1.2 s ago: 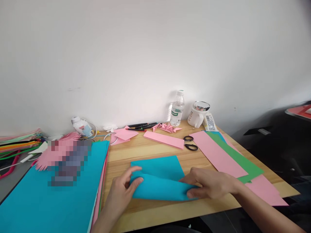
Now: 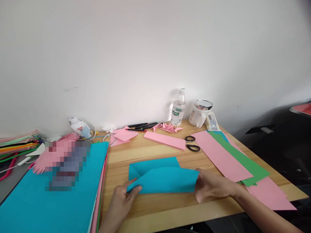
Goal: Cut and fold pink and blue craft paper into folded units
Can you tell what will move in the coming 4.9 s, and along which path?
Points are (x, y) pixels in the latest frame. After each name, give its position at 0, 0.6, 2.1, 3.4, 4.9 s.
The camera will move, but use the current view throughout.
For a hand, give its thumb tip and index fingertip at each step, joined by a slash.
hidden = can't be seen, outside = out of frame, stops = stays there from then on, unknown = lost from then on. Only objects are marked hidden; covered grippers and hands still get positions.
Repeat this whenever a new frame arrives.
left hand: (142, 185)/(147, 186) (166, 207)/(167, 180) (158, 191)/(159, 173) (160, 195)/(161, 174) (158, 190)/(158, 173)
right hand: (193, 197)/(197, 195) (178, 170)/(183, 175) (181, 168)/(188, 175) (180, 169)/(190, 172) (164, 195)/(159, 179)

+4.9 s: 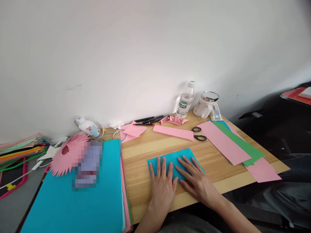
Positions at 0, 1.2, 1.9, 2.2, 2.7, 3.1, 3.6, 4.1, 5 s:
blue square craft paper: (174, 169) (175, 167) (177, 154) (182, 154) (185, 154) (186, 154) (185, 154) stops
left hand: (176, 177)/(173, 163) (152, 164)/(156, 158) (155, 149)/(149, 153) (155, 147)/(149, 145) (158, 150)/(151, 147) (160, 150)/(153, 146) (153, 150)/(144, 149) (145, 154)/(136, 154) (147, 154)/(137, 153)
right hand: (182, 180)/(175, 168) (187, 155)/(180, 149) (196, 142)/(194, 142) (202, 141)/(197, 143) (209, 137)/(206, 145) (210, 137)/(208, 146) (214, 137)/(212, 147) (211, 139)/(209, 144) (213, 137)/(209, 141)

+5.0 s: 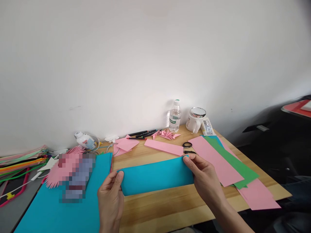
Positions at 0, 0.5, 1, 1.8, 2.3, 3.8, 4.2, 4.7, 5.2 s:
blue square craft paper: (156, 176) (156, 176) (158, 179) (158, 181) stops
left hand: (122, 173)/(117, 170) (122, 173)/(117, 170) (125, 174)/(121, 172) (128, 173)/(126, 175) (128, 173)/(125, 174) (130, 177)/(126, 173) (127, 175)/(124, 173) stops
right hand: (185, 158)/(184, 162) (185, 157)/(184, 162) (186, 161)/(186, 165) (184, 161)/(185, 165) (183, 161)/(184, 167) stops

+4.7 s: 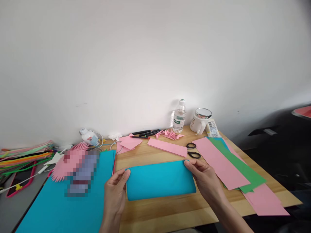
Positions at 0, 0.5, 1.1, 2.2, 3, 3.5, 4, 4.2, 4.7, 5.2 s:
blue square craft paper: (160, 179) (161, 181) (163, 181) (160, 186) stops
left hand: (130, 172)/(127, 169) (131, 173)/(129, 171) (132, 173)/(129, 170) (137, 176)/(138, 178) (146, 183)/(153, 180) (156, 196)/(158, 182) (159, 208)/(156, 183) (162, 209)/(156, 182) (164, 207)/(154, 181) (142, 212)/(138, 180)
right hand: (186, 162)/(186, 166) (186, 162)/(187, 167) (189, 162)/(188, 165) (177, 167)/(177, 169) (175, 166)/(171, 168) (165, 179)/(166, 179) (161, 199)/(165, 199) (162, 201)/(165, 204) (179, 200)/(182, 207) (187, 199)/(191, 206)

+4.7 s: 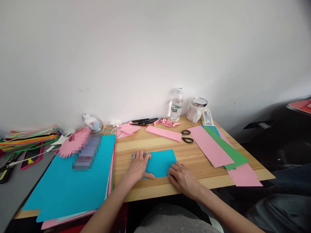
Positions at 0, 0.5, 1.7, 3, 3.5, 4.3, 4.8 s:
blue square craft paper: (155, 164) (154, 164) (152, 143) (149, 143) (149, 155) (150, 145) (148, 146)
left hand: (156, 179)/(150, 160) (138, 183)/(135, 159) (146, 154)/(147, 149) (131, 149)/(127, 148) (131, 150)/(130, 151) (134, 156)/(132, 149) (132, 156)/(126, 162)
right hand: (169, 173)/(172, 179) (176, 173)/(179, 178) (191, 160)/(180, 153) (175, 139)/(175, 138) (170, 140)/(169, 134) (169, 139)/(167, 127) (171, 137)/(165, 129)

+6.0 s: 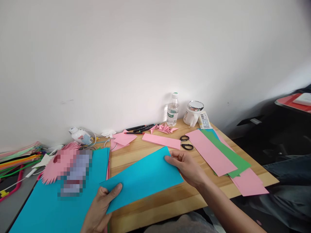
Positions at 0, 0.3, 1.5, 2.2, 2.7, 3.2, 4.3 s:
blue square craft paper: (145, 178) (138, 178) (138, 175) (140, 179) (142, 179) (135, 176) (129, 175)
black-handled scissors: (184, 142) (184, 142) (184, 142) (184, 142) (184, 142) (184, 143) (200, 171)
left hand: (124, 185)/(113, 196) (119, 184)/(108, 197) (115, 184)/(97, 199) (117, 184)/(104, 194) (120, 186)/(117, 185) (117, 184)/(111, 188) (110, 191)/(99, 193)
right hand: (166, 157)/(164, 162) (171, 151)/(165, 153) (175, 172)/(164, 146) (176, 169)/(167, 145) (175, 168)/(165, 145) (191, 145)/(180, 141) (203, 185)/(183, 165)

